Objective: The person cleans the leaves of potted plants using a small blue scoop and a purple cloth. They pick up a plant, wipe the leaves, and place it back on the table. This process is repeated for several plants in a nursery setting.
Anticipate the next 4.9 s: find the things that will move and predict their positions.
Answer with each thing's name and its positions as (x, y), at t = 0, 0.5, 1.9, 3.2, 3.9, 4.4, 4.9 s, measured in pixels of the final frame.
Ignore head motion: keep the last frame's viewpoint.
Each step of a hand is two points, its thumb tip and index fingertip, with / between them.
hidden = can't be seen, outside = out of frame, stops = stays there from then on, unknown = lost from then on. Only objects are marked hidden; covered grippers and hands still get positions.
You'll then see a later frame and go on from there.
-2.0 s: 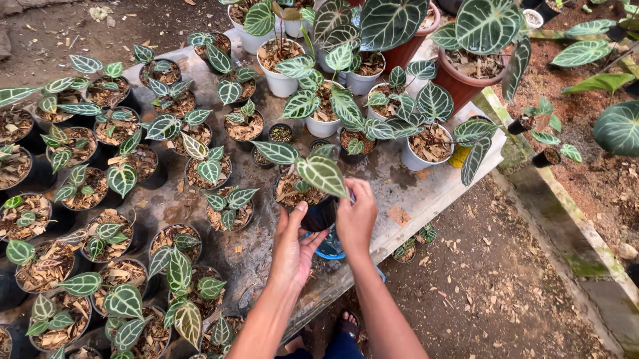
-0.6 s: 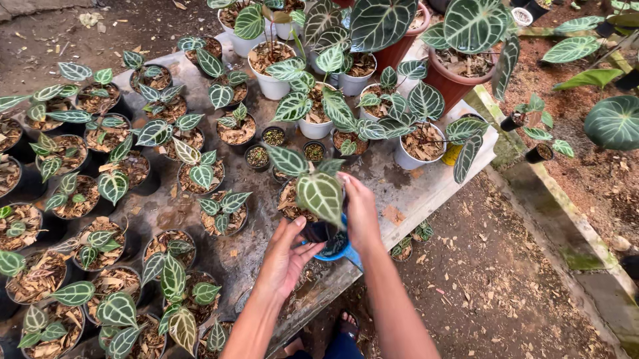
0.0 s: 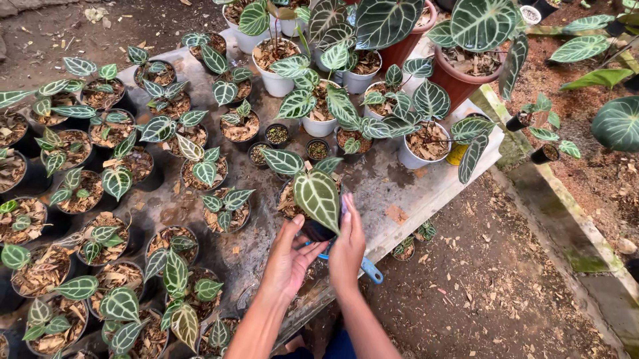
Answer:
black potted plant with large yellow-green veined leaf: (313, 207) (312, 222) (296, 201) (306, 198) (302, 194) (309, 198) (309, 201)
purple cloth: (343, 207) (348, 225) hidden (336, 195) (331, 215) (337, 203) (341, 210)
left hand: (297, 221)/(300, 223) (272, 226)/(292, 220) (273, 212)/(286, 216) (296, 208)/(289, 202) (282, 204)/(291, 205) (284, 207)/(299, 211) (287, 210)/(298, 214)
right hand: (349, 214)/(345, 198) (355, 193)/(334, 208) (340, 238)/(339, 237) (339, 183)/(329, 171) (335, 200)/(327, 191) (339, 221)/(345, 198) (344, 184)/(332, 173)

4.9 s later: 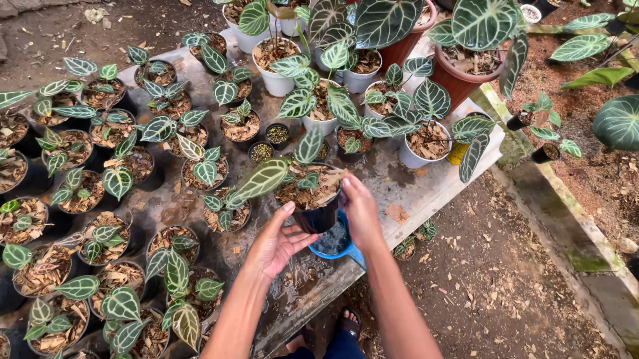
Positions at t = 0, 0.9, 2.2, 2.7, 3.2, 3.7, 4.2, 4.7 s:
black potted plant with large yellow-green veined leaf: (310, 196) (312, 210) (313, 183) (312, 189) (300, 187) (311, 201) (310, 207) (311, 214)
purple cloth: (343, 206) (349, 218) (349, 173) (344, 185) (360, 224) (354, 241) (353, 238) (343, 244)
left hand: (289, 206)/(300, 209) (270, 205)/(297, 205) (288, 191)/(296, 193) (294, 201)/(303, 205) (282, 200)/(291, 205) (293, 215)/(304, 217) (287, 218)/(296, 217) (293, 230)/(297, 216)
right hand: (346, 180)/(334, 169) (355, 186)/(333, 200) (357, 184)/(355, 166) (345, 194)/(345, 177) (365, 225)/(368, 219) (359, 235)/(367, 228) (365, 202)/(353, 208) (348, 210)/(339, 214)

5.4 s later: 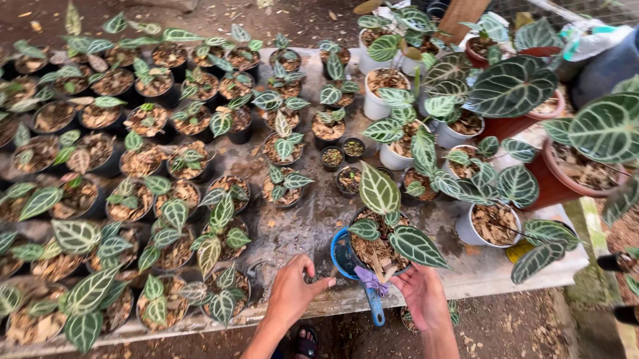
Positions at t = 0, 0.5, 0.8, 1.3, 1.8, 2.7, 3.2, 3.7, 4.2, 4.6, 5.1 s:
black potted plant with large yellow-green veined leaf: (380, 245) (339, 261) (280, 277) (117, 356) outside outside outside outside outside outside outside
left hand: (329, 283)/(308, 279) (277, 292)/(275, 272) (208, 311)/(222, 296) outside outside outside outside outside outside outside outside
right hand: (422, 261)/(408, 258) (384, 267)/(368, 262) (327, 276)/(313, 267) (192, 320)/(179, 312) outside outside outside outside outside outside outside

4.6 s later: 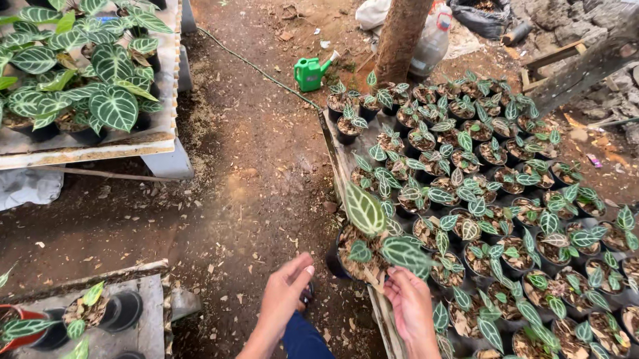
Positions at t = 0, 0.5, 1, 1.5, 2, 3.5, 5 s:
black potted plant with large yellow-green veined leaf: (361, 256) (336, 123) (350, 72) (380, 57) (384, 61) (370, 85) (373, 43)
left hand: (312, 269)/(307, 253) (300, 156)/(297, 150) (317, 116)/(323, 116) (340, 101)/(344, 104) (325, 132)/(324, 132) (328, 123)/(326, 125) (320, 120)/(314, 121)
right hand: (393, 273)/(389, 273) (359, 168)/(354, 170) (369, 133)/(365, 134) (393, 124)/(390, 124) (401, 120)/(400, 120) (376, 119)/(377, 119) (387, 102)/(389, 105)

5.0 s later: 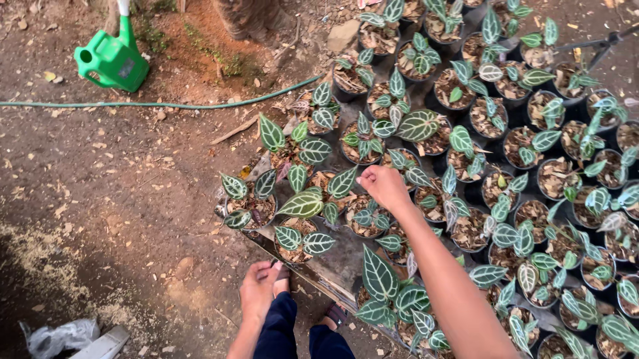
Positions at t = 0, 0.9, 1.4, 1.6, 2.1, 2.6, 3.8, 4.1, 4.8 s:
black potted plant with small white-veined leaves: (362, 145) (362, 145) (362, 145) (362, 145) (362, 145) (362, 145) (335, 132) (360, 142) (452, 221)
left hand: (276, 267)/(267, 266) (313, 276)/(315, 252) (312, 257)/(313, 235) (310, 249)/(314, 226) (310, 222)/(317, 210) (298, 168)/(305, 161) (289, 145)/(296, 137) (283, 128)/(290, 122) (411, 219)/(405, 187)
right hand: (360, 177)/(365, 176) (386, 289)/(381, 276) (379, 273)/(376, 256) (372, 262)/(370, 246) (364, 234)/(352, 234) (337, 156)/(332, 158) (346, 152)/(339, 156) (370, 169)/(362, 175) (458, 264)/(444, 262)

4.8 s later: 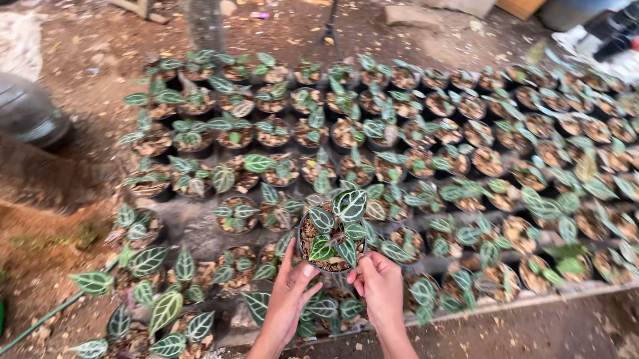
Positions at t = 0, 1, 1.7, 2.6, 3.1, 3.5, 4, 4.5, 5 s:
black potted plant with small white-veined leaves: (332, 239) outside outside outside outside outside outside outside outside
left hand: (308, 268)/(291, 243) (511, 358)/(478, 318) outside/(591, 295) outside outside outside outside outside outside
right hand: (363, 257)/(355, 265) outside outside outside outside outside outside outside outside

